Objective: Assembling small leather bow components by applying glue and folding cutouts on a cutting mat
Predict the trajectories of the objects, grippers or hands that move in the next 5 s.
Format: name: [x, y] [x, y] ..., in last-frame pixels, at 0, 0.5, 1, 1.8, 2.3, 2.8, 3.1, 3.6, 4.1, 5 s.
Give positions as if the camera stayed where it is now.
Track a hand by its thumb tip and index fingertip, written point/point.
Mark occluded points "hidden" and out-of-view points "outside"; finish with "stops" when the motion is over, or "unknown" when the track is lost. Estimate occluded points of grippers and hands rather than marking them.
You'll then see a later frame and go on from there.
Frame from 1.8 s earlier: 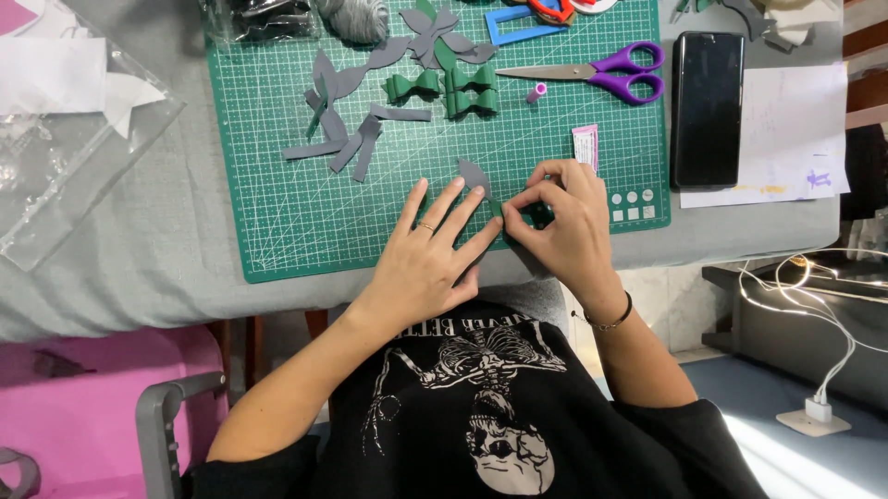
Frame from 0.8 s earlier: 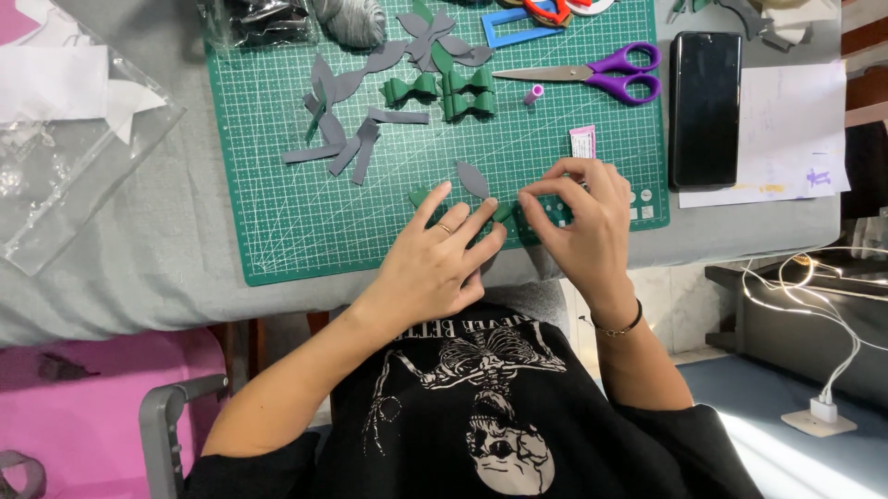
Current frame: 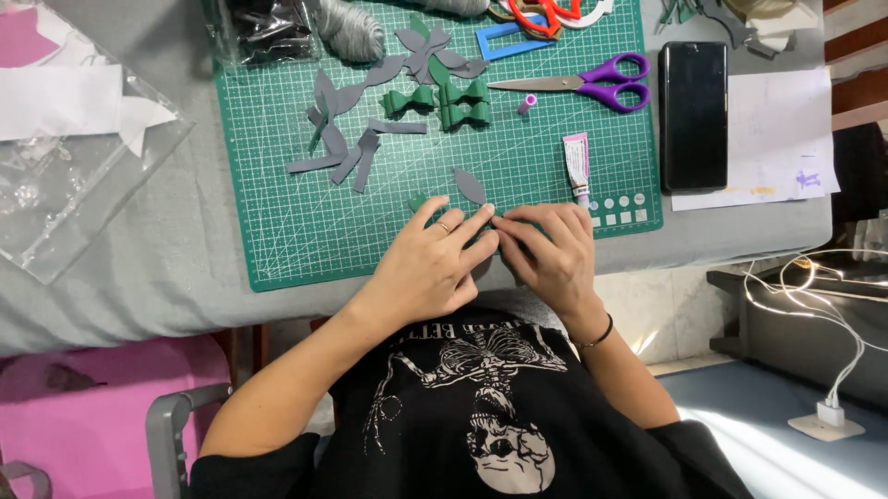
left hand: [469, 270]/[491, 238] [466, 267]/[489, 234] [464, 269]/[495, 230] [464, 270]/[490, 231] [464, 271]/[489, 226] [463, 272]/[488, 226] [462, 271]/[489, 223] [461, 270]/[496, 216] [459, 270]/[496, 216] [459, 246]/[480, 208]

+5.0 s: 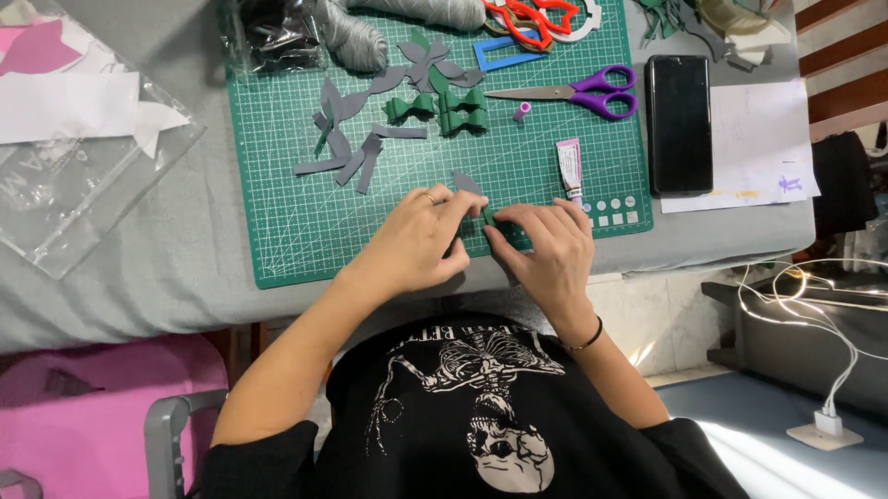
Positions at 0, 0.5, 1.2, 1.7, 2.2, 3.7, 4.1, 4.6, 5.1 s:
pink and white glue tube: [570, 171] [570, 171] [570, 171] [566, 164] [560, 182] [532, 189] [533, 189] [532, 189] [573, 175]
left hand: [458, 245]/[478, 209] [440, 214]/[458, 190] [476, 258]/[494, 235] [457, 247]/[477, 220] [461, 247]/[488, 215] [460, 251]/[490, 220] [459, 251]/[490, 222] [459, 251]/[490, 222] [472, 222]/[490, 213]
right hand: [490, 222]/[498, 218] [506, 200]/[503, 193] [559, 178]/[588, 152] [562, 169]/[568, 158] [564, 180]/[559, 174] [525, 189]/[527, 189] [526, 190]/[527, 190] [524, 189]/[527, 188] [568, 172]/[566, 171]

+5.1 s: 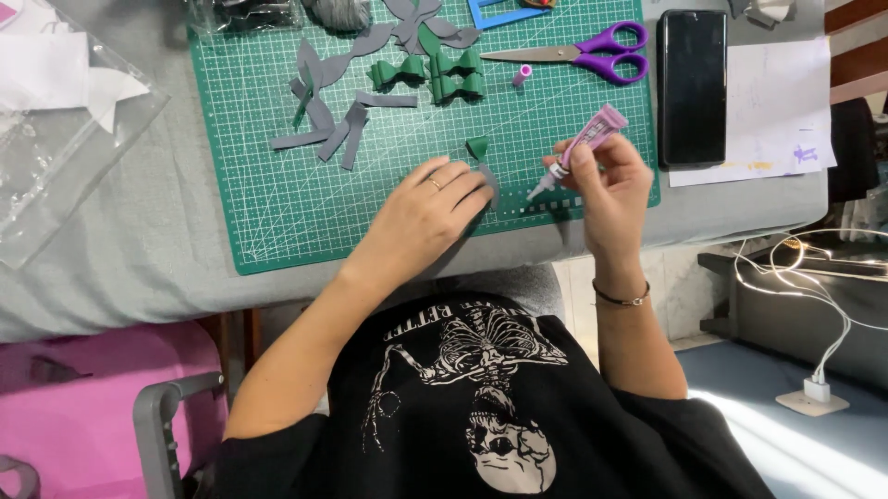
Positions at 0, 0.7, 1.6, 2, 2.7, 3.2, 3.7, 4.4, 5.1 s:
green and gray leather bow cutout: [484, 169] [483, 157] [483, 167] [483, 192] stops
left hand: [468, 201]/[489, 191] [479, 185]/[468, 197] [482, 190]/[481, 187] [494, 212]/[494, 206] [477, 235]/[479, 211] [478, 251]/[491, 219] [477, 247]/[492, 212] [479, 255]/[494, 217] [478, 252]/[491, 221]
right hand: [574, 145]/[571, 143] [537, 164]/[535, 162] [507, 183]/[506, 181] [510, 203]/[511, 196] [500, 198]/[506, 200] [497, 198]/[504, 202] [497, 198]/[505, 204] [508, 198]/[514, 200] [508, 225]/[513, 234]

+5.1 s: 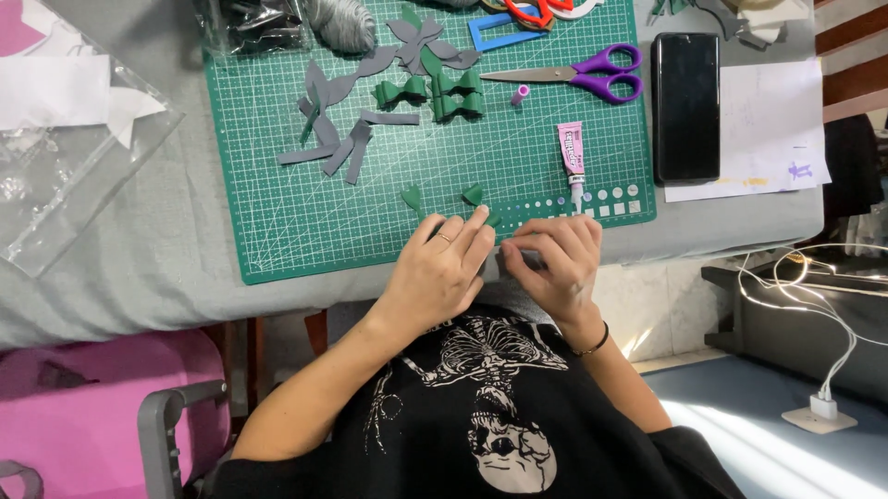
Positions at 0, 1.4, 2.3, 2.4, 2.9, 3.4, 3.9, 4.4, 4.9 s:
green and gray leather bow cutout: [481, 207] [482, 205] [482, 205] [481, 205] [482, 206] [483, 206] [483, 206] [482, 208] [487, 176]
left hand: [476, 263]/[489, 233] [472, 262]/[486, 232] [471, 261]/[484, 234] [472, 260]/[484, 234] [472, 262]/[482, 235] [470, 264]/[481, 235] [470, 264]/[480, 239] [470, 259]/[477, 232] [405, 220]/[423, 184]
right hand: [506, 237]/[510, 246] [503, 237]/[508, 246] [501, 238]/[506, 244] [501, 238]/[506, 244] [492, 239]/[500, 228] [487, 236]/[495, 223] [484, 229]/[493, 219] [486, 226]/[493, 219] [500, 190]/[501, 182]

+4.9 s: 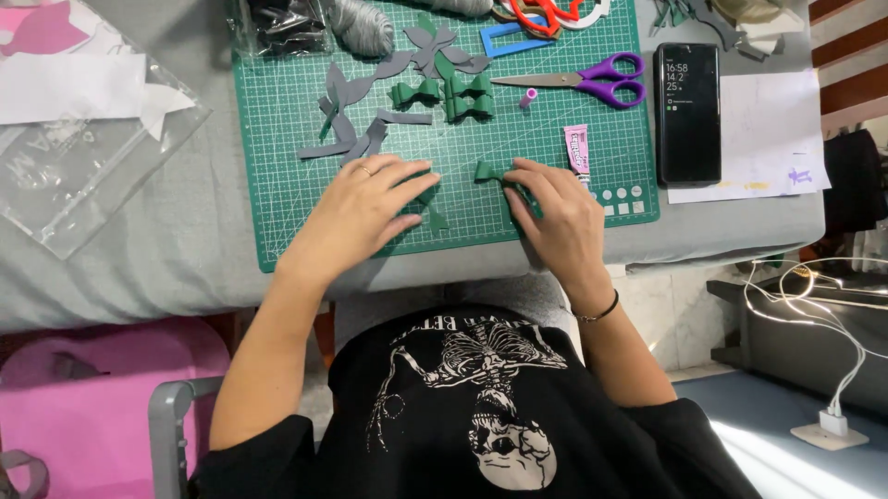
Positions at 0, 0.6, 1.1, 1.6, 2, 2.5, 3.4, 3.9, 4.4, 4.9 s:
pink and white glue tube: [577, 155] [577, 155] [632, 166] [555, 185] [521, 191] [512, 193] [515, 194] [524, 192] [582, 158] [575, 156]
flat green leather bow tail piece: [431, 208] [457, 208] [478, 205] [470, 212] [464, 212] [462, 209] [459, 208] [462, 210] [479, 219] [479, 219]
left hand: [416, 214]/[435, 179] [460, 211]/[447, 197] [485, 211]/[470, 214] [462, 240]/[465, 233] [444, 247]/[462, 214] [444, 251]/[462, 218] [444, 250]/[462, 217] [443, 249]/[462, 218] [476, 183]/[485, 158] [483, 184]/[488, 184]
right hand: [508, 187]/[509, 179] [571, 166]/[585, 154] [638, 164]/[636, 152] [544, 184]/[543, 181] [505, 194]/[511, 190] [493, 195]/[506, 196] [498, 196]/[510, 198] [511, 192]/[520, 193] [580, 156]/[590, 138] [513, 199]/[504, 190]

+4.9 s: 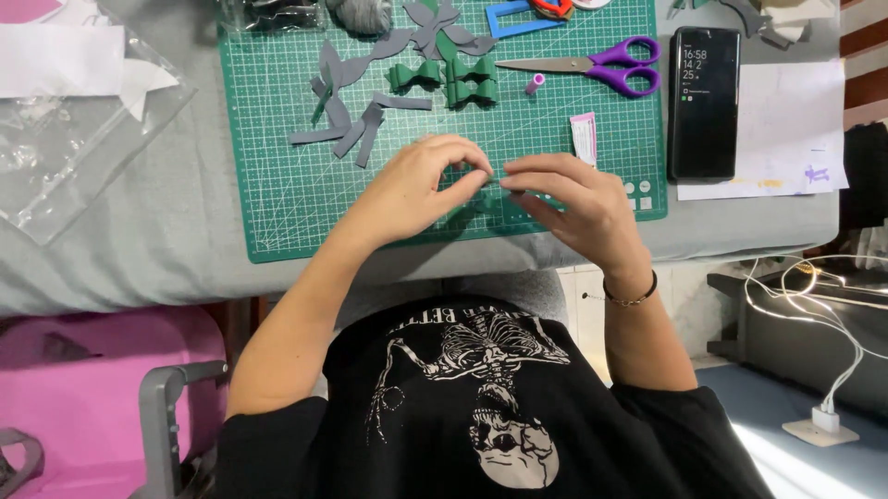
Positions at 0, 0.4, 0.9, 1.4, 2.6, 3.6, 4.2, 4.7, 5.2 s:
green and gray leather bow cutout: [497, 179] [484, 201] [475, 208] [473, 213] [473, 208] stops
left hand: [484, 173]/[489, 173] [471, 210]/[475, 183] [460, 217]/[462, 202] [459, 218]/[460, 209] [466, 228]/[467, 207] [457, 249]/[471, 209] [454, 249]/[470, 207] [453, 246]/[469, 208] [462, 238]/[466, 213]
right hand: [515, 190]/[505, 180] [499, 202]/[498, 182] [486, 214]/[484, 194] [486, 212]/[483, 207] [486, 210]/[481, 206] [485, 214]/[484, 212] [485, 214]/[482, 213] [486, 214]/[481, 212] [499, 91]/[502, 78]

